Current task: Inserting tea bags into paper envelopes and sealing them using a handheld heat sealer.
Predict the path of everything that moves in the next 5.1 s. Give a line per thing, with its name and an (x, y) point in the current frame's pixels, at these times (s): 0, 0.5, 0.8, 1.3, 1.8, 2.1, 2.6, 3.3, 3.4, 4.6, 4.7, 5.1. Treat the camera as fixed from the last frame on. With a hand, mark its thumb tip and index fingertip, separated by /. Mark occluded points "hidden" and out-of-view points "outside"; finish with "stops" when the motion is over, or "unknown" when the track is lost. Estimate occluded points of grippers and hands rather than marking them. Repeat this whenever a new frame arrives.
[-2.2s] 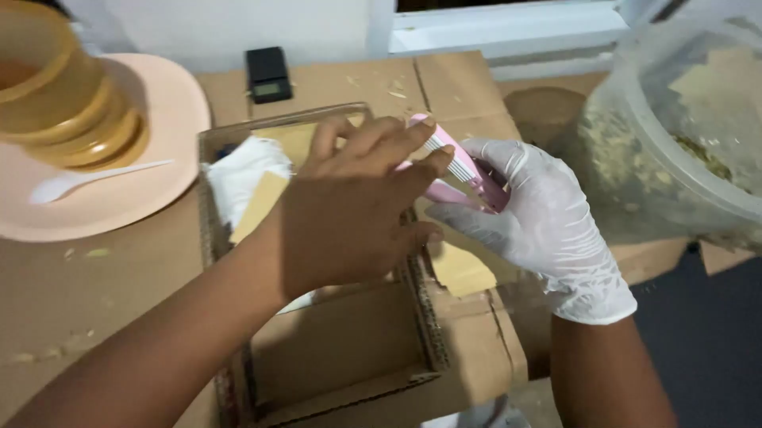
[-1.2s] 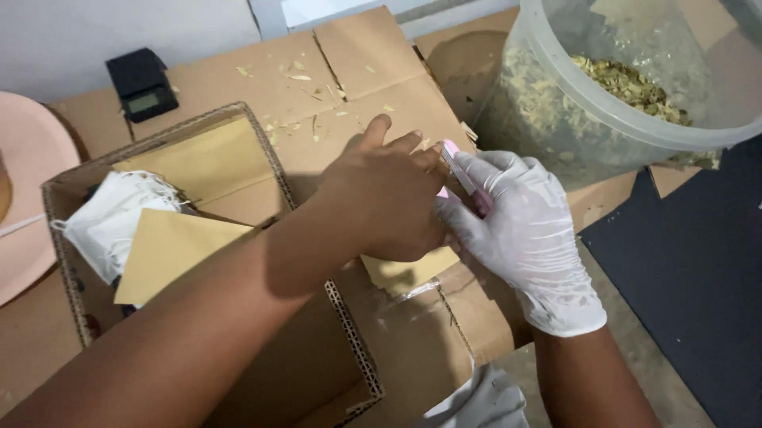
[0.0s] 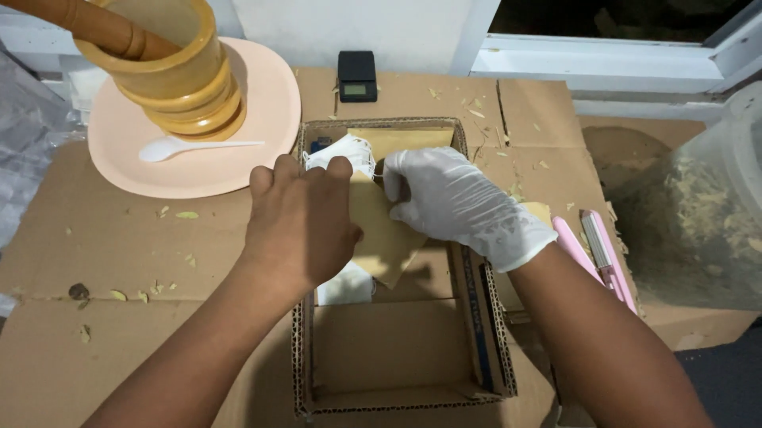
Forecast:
brown paper envelope: (383, 232) (411, 138) (407, 131) (405, 125) (405, 132) (426, 197) (414, 184) (408, 182) (416, 177) (406, 116) (408, 113) (384, 127)
left hand: (349, 231)/(338, 187) (358, 180)/(334, 110) (350, 161)/(341, 102) (353, 152)/(348, 93) (356, 151)/(349, 98) (393, 207)/(389, 175) (410, 242)/(400, 181) (390, 205)/(392, 184) (361, 170)/(363, 146) (321, 180)/(348, 139) (327, 183)/(348, 132) (329, 181)/(348, 135)
right hand: (392, 217)/(395, 194) (436, 124)/(419, 110) (434, 112)/(402, 95) (434, 103)/(403, 78) (435, 113)/(398, 74) (443, 165)/(418, 182) (453, 160)/(423, 162) (452, 175)/(419, 175) (431, 185)/(421, 179) (460, 108)/(445, 101) (461, 108)/(448, 100) (425, 107)/(409, 105)

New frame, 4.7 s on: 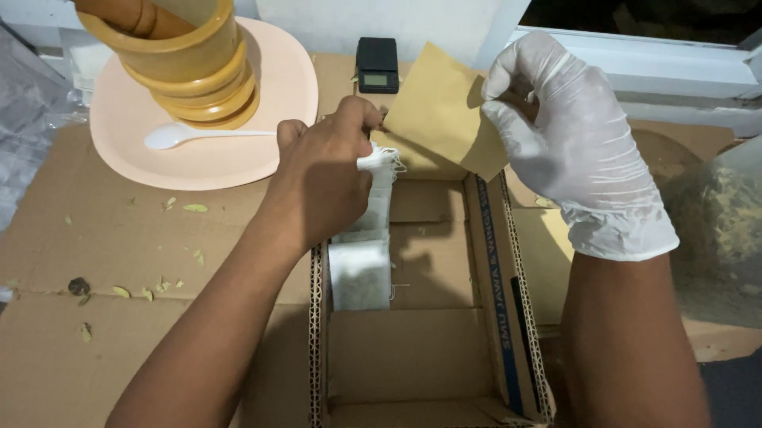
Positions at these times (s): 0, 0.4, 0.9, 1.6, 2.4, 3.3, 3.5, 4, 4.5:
brown paper envelope: (446, 113) (413, 130) (426, 127) (420, 141) (426, 154) (433, 156) stops
left hand: (347, 183)/(373, 129) (349, 182)/(373, 132) (371, 178)/(391, 75) (375, 175)/(379, 99) (368, 183)/(390, 133) (378, 192)/(385, 123) (376, 191)/(386, 127) (375, 191)/(381, 125) (384, 191)/(384, 155)
right hand: (504, 109)/(492, 99) (463, 105)/(447, 103) (465, 105)/(437, 73) (443, 114)/(397, 96) (445, 143)/(449, 146) (454, 152)/(460, 101) (469, 165)/(471, 107) (460, 161)/(476, 117) (435, 172)/(433, 156)

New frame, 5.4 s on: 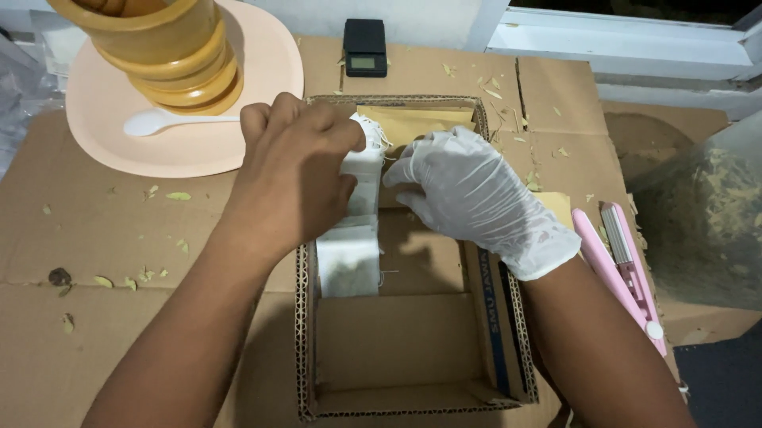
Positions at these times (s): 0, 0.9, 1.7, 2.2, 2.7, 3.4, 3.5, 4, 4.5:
white tea bag: (362, 200) (362, 200) (362, 200) (365, 192) (392, 191) (437, 160) (438, 166) (418, 161) (420, 157)
left hand: (338, 187)/(346, 162) (330, 189)/(342, 192) (319, 175)/(337, 182) (316, 177)/(326, 172) (374, 169)/(384, 154) (404, 159)/(424, 138) (411, 159)/(416, 143) (390, 148)/(395, 142) (383, 136)/(397, 139)
right hand: (405, 194)/(388, 186) (402, 195)/(380, 187) (400, 199)/(364, 196) (400, 199)/(381, 208) (421, 167)/(439, 158) (453, 137)/(437, 116) (445, 140)/(433, 123) (441, 143)/(430, 123) (446, 130)/(433, 100)

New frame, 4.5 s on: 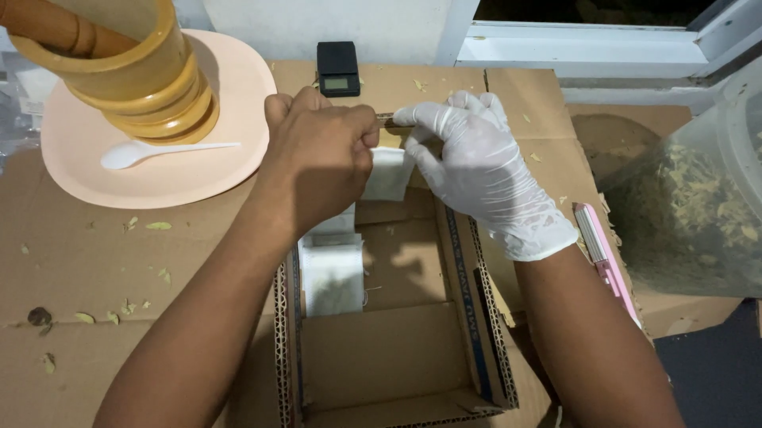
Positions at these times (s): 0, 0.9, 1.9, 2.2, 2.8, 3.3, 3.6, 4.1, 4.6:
pink handheld heat sealer: (604, 260) (604, 260) (604, 260) (604, 260) (604, 260) (662, 256) (679, 241) (608, 131) (440, 120)
left hand: (348, 156)/(362, 158) (378, 175)/(374, 156) (360, 151)/(370, 152) (385, 172)/(389, 144) (531, 277)/(523, 239) (608, 303)/(585, 257) (598, 280)/(595, 246) (499, 149)/(497, 104) (388, 169)/(368, 135)
right hand: (411, 146)/(396, 118) (401, 150)/(387, 111) (411, 150)/(397, 109) (417, 163)/(412, 128) (556, 225)/(563, 189) (601, 266)/(620, 274) (615, 265)/(626, 231) (525, 177)/(520, 73) (443, 152)/(439, 83)

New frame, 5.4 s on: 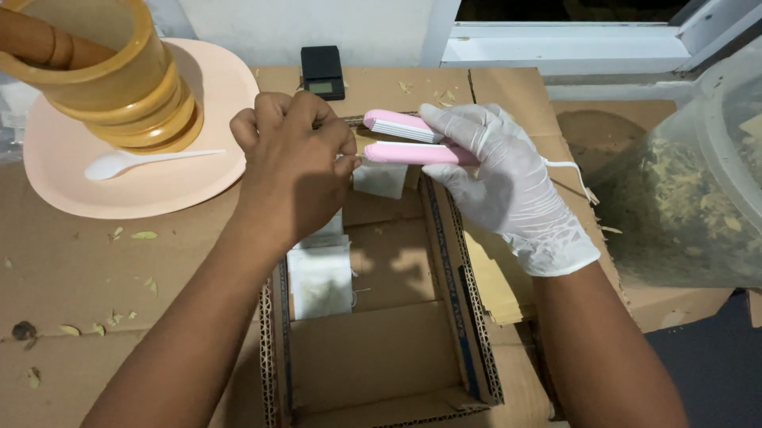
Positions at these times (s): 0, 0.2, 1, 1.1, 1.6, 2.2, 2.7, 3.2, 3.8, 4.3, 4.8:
pink handheld heat sealer: (423, 140) (426, 146) (426, 151) (425, 150) (421, 159) (411, 170) (403, 174) (396, 177) (392, 177) (386, 180) (384, 179)
white tea bag: (380, 177) (372, 177) (385, 175) (385, 174) (373, 185) (381, 196) (378, 198) (373, 205) (370, 202) stops
left hand: (335, 158)/(345, 164) (338, 154)/(339, 162) (369, 174)/(351, 129) (364, 180)/(349, 144) (367, 187)/(356, 204) (368, 200)/(360, 198) (363, 210)/(363, 185) (378, 200)/(369, 175) (374, 201)/(354, 183) stops
right hand: (425, 166)/(425, 111) (432, 169)/(426, 116) (433, 171)/(428, 130) (433, 172)/(429, 130) (432, 171)/(420, 137) (420, 180)/(409, 142) (416, 184)/(401, 148) (405, 194)/(395, 148) (392, 185)/(390, 145) (394, 192)/(390, 146) (394, 192)/(390, 146)

